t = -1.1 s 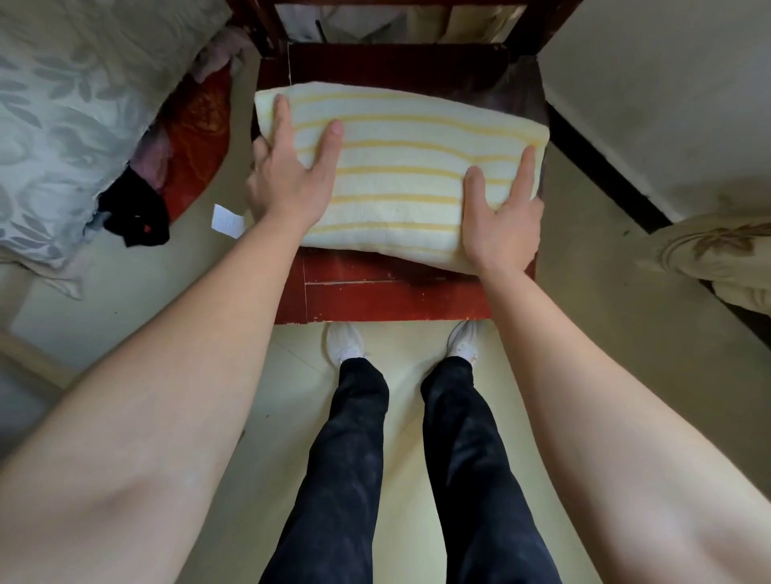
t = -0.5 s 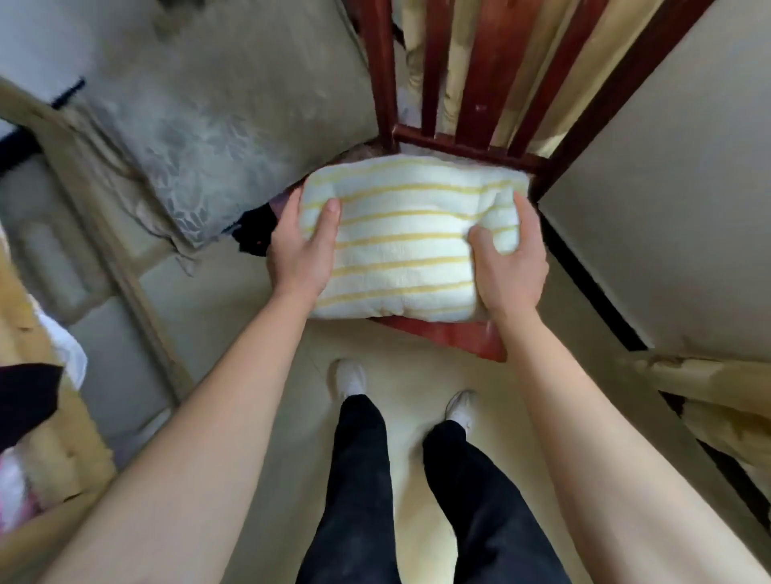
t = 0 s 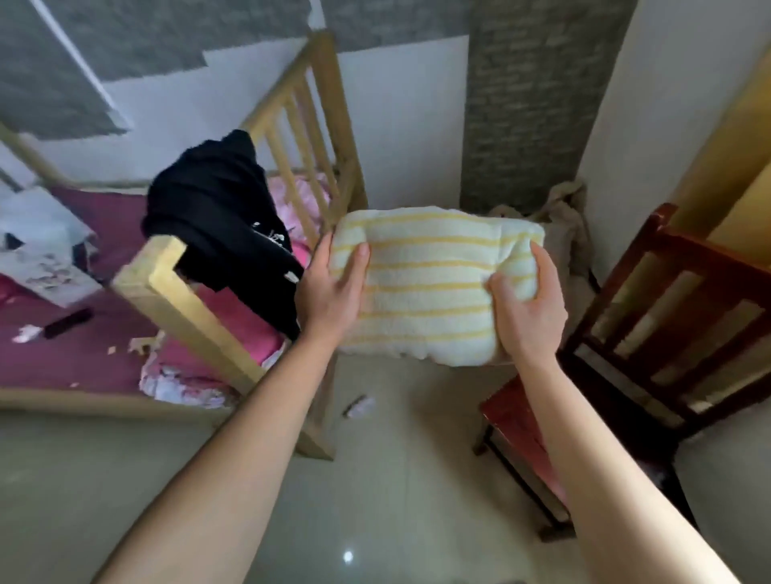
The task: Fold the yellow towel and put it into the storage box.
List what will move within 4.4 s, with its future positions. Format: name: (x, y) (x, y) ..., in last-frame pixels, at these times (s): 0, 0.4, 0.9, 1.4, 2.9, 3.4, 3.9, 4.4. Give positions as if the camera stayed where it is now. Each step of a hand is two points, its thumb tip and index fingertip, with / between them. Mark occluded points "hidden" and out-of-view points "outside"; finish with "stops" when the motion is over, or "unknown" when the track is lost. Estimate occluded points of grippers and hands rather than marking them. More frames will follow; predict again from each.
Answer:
yellow striped towel: (428, 285) outside outside outside outside outside outside outside
left hand: (363, 243)/(341, 223) outside outside outside outside outside outside outside
right hand: (497, 274)/(535, 242) outside outside outside outside outside outside outside

